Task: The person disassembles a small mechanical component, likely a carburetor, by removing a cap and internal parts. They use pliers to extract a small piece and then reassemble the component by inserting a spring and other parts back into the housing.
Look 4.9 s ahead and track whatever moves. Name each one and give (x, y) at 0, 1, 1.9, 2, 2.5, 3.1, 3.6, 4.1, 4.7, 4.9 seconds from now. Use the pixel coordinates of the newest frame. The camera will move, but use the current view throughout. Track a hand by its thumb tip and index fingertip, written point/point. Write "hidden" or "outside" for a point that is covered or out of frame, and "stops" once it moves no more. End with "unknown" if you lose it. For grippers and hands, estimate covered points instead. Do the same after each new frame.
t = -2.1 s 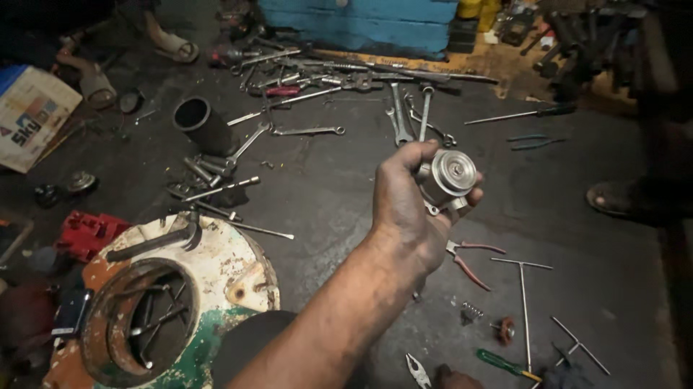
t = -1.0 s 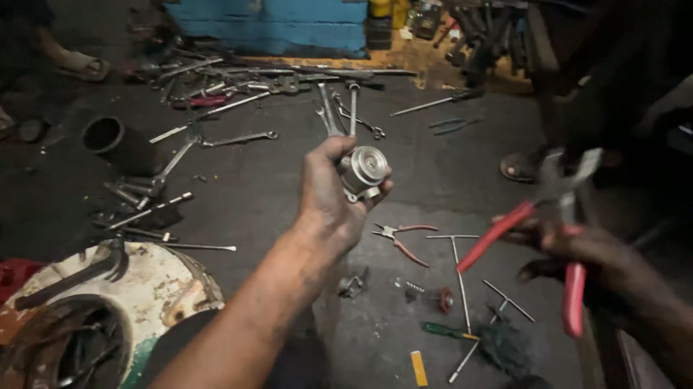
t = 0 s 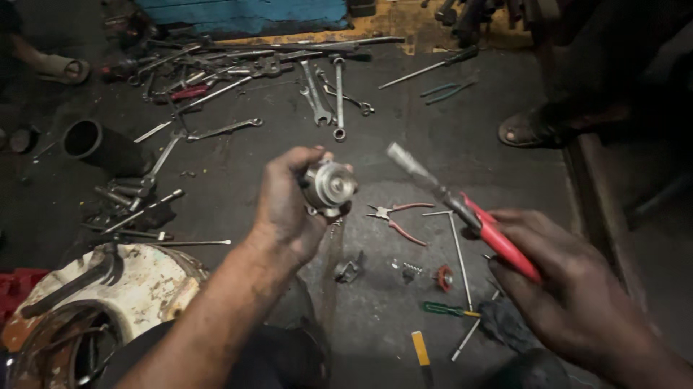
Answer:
round metal pump housing with white flanged interior: (329, 187) (343, 200) (344, 194) (345, 195) (346, 197) (342, 194) (344, 198) (344, 204) (349, 205) (348, 200)
large red-handled combination pliers: (460, 207) (439, 213) (445, 222) (444, 220) (442, 218) (441, 235) (439, 216) (435, 225) (421, 271) (422, 271)
left hand: (314, 150)/(329, 156) (343, 162)/(342, 169) (338, 161)/(338, 163) (339, 161)/(338, 163) (345, 164)/(344, 162) (338, 159)/(338, 154) (341, 161)/(341, 160) (343, 171)/(345, 165) (351, 172)/(353, 158) (346, 172)/(350, 157)
right hand: (498, 273)/(480, 232) (520, 268)/(482, 209) (502, 282)/(476, 233) (500, 278)/(477, 227) (509, 269)/(482, 224) (460, 289)/(449, 268) (498, 276)/(472, 231) (500, 270)/(480, 224) (453, 312)/(447, 314) (465, 303)/(443, 307)

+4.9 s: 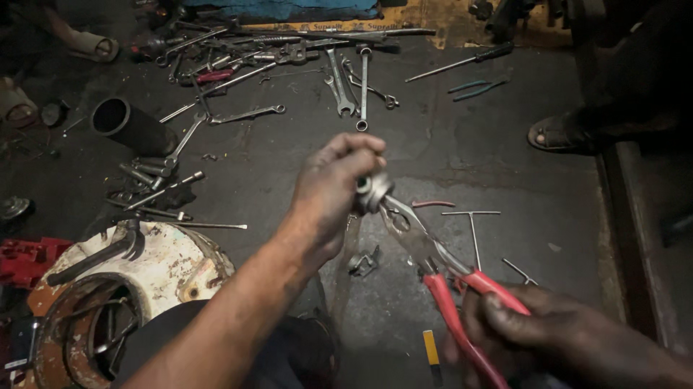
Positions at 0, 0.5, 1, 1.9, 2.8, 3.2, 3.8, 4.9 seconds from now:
large red-handled combination pliers: (443, 268) (451, 231) (453, 225) (456, 259) (458, 221) (457, 220) (456, 227) (449, 239)
left hand: (373, 162)/(377, 147) (364, 151)/(360, 158) (367, 163)/(366, 164) (368, 148)/(368, 149) (369, 153)/(367, 158) (371, 153)/(370, 160) (370, 156)/(368, 160) (370, 150)/(373, 150)
right hand: (487, 305)/(461, 306) (495, 290)/(482, 236) (525, 269)/(509, 239) (477, 318)/(458, 294) (532, 269)/(497, 225) (525, 265)/(496, 224) (527, 286)/(506, 256) (492, 299)/(468, 272)

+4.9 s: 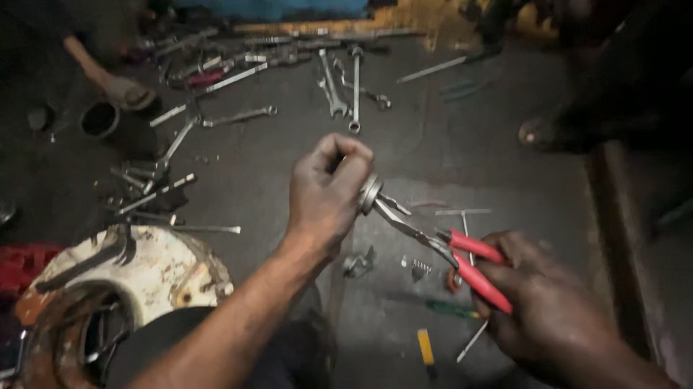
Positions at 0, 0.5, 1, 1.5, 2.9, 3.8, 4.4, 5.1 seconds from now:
round metal pump housing with white flanged interior: (368, 193) (343, 182) (364, 197) (389, 209) (441, 207) (453, 213) (447, 238) (446, 237)
large red-handled combination pliers: (444, 245) (445, 271) (402, 332) (392, 337) stops
left hand: (366, 157)/(369, 157) (326, 139)/(349, 142) (351, 151)/(366, 159) (394, 168)/(389, 173) (418, 173)/(430, 193) (437, 211)/(438, 208) (430, 217)/(440, 203) (432, 225)/(454, 207)
right hand: (487, 304)/(463, 277) (467, 308)/(463, 297) (413, 351)/(409, 335) (430, 264)/(423, 247) (475, 204)/(459, 193) (484, 211)/(456, 198) (478, 216)/(447, 205) (474, 227)/(450, 212)

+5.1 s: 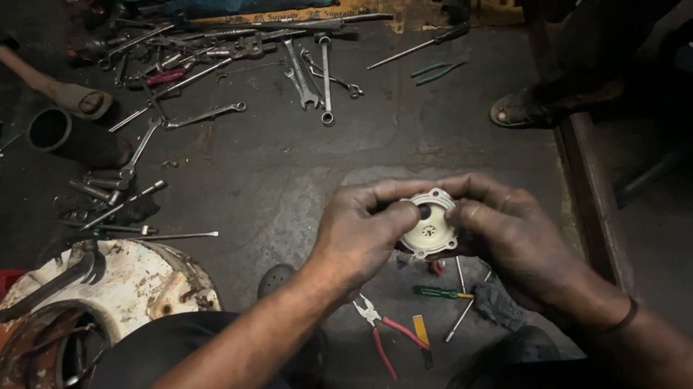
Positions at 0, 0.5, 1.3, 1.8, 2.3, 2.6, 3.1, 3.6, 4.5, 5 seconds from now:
round metal pump housing with white flanged interior: (427, 225) (426, 218) (435, 208) (429, 205) (430, 208) (425, 206) (418, 223) (426, 206) (428, 192) (429, 205)
left hand: (411, 214)/(432, 193) (408, 205)/(419, 180) (413, 206)/(413, 177) (405, 202)/(421, 170) (405, 205)/(417, 181) (406, 197)/(419, 178) (409, 198)/(422, 192) (409, 194)/(417, 166) (411, 184)/(418, 163) (417, 198)/(426, 170)
right hand: (454, 212)/(429, 199) (457, 203)/(430, 191) (460, 208)/(438, 184) (459, 202)/(453, 186) (462, 202)/(456, 196) (451, 200)/(451, 201) (436, 211)/(442, 226) (456, 201)/(457, 213) (456, 194)/(445, 211) (455, 201)/(439, 224)

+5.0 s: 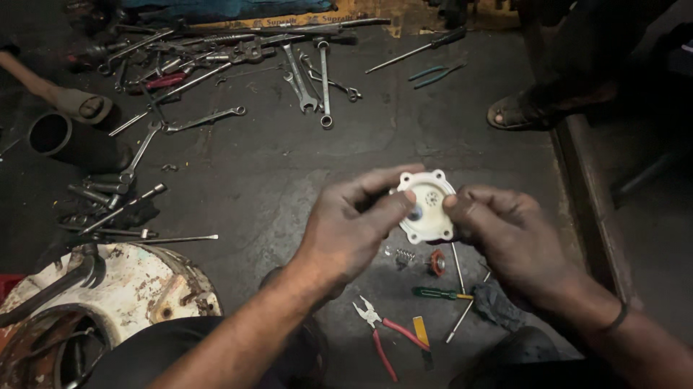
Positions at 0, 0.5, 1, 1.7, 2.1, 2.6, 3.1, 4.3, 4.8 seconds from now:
round metal pump housing with white flanged interior: (426, 206) (412, 206) (317, 189) (226, 234) (177, 197) (267, 155) (288, 150) (308, 180) (379, 246)
left hand: (414, 200)/(423, 171) (398, 182)/(408, 168) (309, 137)/(343, 150) (265, 149)/(343, 180) (259, 174)/(312, 165) (291, 144)/(340, 166) (298, 136)/(348, 165) (333, 177)/(341, 174) (376, 189)/(356, 171)
right hand: (451, 203)/(436, 224) (450, 205)/(434, 237) (457, 191)/(435, 233) (434, 286)/(439, 259) (441, 271)/(444, 258) (435, 278)/(445, 260) (434, 277)/(444, 260) (393, 167)/(341, 183) (380, 234)/(378, 239)

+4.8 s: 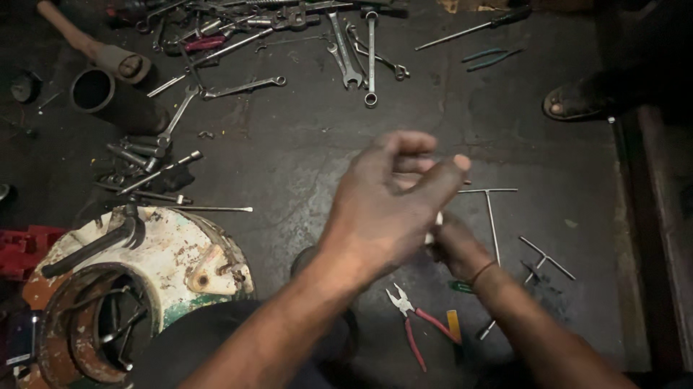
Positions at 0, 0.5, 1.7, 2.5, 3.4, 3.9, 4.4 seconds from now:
round metal pump housing with white flanged interior: (434, 230) (436, 298) (436, 286) (436, 286) hidden hidden hidden
metal pump body with lever arm: hidden hidden hidden (474, 229) (506, 275) (504, 283) (511, 281)
left hand: (463, 169)/(428, 148) (510, 179)/(472, 160) (442, 153)/(433, 149) (443, 148)/(448, 176) (509, 206)/(483, 258) (516, 217)/(470, 266) (521, 207)/(482, 261)
right hand: (421, 216)/(415, 221) (437, 297)/(441, 285) (373, 266)/(376, 255) (485, 268)/(492, 241) (529, 326)/(530, 244) (525, 356)/(515, 253) (520, 350)/(513, 246)

